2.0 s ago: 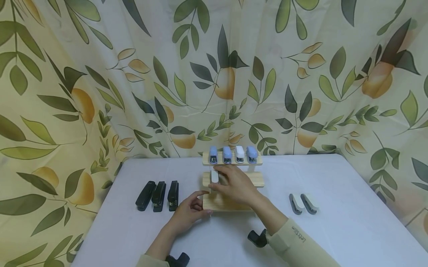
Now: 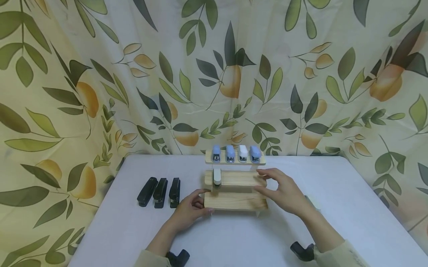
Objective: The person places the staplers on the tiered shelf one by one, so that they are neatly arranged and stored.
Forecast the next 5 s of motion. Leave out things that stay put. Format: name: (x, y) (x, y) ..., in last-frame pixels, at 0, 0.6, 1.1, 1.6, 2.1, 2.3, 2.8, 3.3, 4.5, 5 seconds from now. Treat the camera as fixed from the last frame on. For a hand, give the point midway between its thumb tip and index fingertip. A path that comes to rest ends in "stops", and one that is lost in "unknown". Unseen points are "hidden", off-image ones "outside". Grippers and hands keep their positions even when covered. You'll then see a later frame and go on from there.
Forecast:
white and gray stapler: (298, 206) (298, 206) (298, 206) (298, 206) (297, 203) (297, 203) (298, 203) (298, 203) (288, 195) (283, 192)
right hand: (263, 179) (277, 181) (285, 185) (295, 193) (300, 199) (302, 200) (303, 202) (302, 202) (291, 195) (287, 192)

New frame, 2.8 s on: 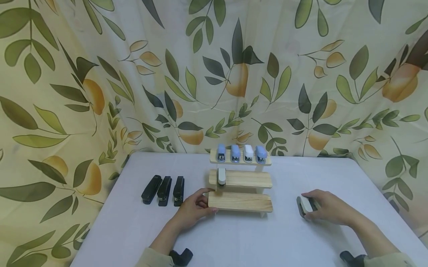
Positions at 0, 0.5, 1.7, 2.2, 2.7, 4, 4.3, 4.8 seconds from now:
white and gray stapler: (304, 205) (304, 205) (294, 198) (290, 194) (287, 191) (261, 182) (254, 181) (249, 180)
right hand: (310, 205) (308, 204) (297, 197) (293, 194) (290, 190) (265, 182) (259, 181) (254, 180)

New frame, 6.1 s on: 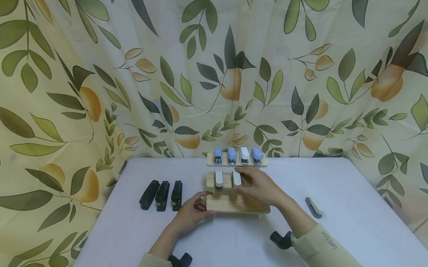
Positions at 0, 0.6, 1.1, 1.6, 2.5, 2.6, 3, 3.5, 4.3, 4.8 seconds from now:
right hand: (241, 178) (241, 177) (244, 178) (254, 180) (286, 185) (290, 186) (301, 193) (312, 198) (320, 201) (319, 204)

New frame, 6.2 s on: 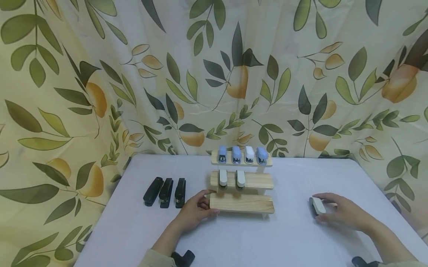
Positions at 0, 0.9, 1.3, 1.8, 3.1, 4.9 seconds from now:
white and gray stapler: (317, 207) (303, 199) (296, 195) (287, 191) (268, 182) (258, 178)
right hand: (321, 205) (306, 198) (299, 194) (291, 189) (272, 181) (262, 177)

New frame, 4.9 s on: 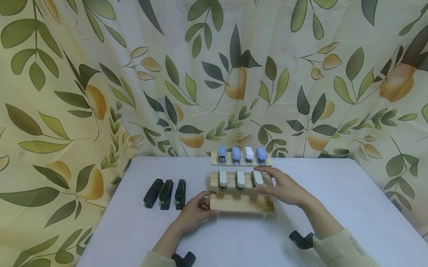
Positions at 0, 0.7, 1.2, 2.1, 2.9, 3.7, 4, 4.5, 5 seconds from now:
right hand: (262, 178) (262, 178) (263, 178) (263, 178) (265, 179) (280, 180) (282, 184) (282, 189) (275, 200)

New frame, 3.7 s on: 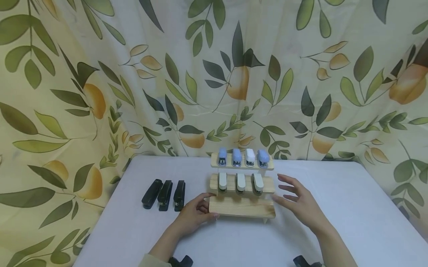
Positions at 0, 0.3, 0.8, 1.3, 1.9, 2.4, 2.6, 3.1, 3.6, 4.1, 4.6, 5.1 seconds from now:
left hand: (225, 204) (224, 204) (224, 204) (224, 204) (224, 204) (222, 202) (217, 202) (202, 198) (185, 193) (187, 189) (189, 189) (190, 190)
right hand: (282, 184) (284, 188) (284, 193) (277, 204) (274, 207) stops

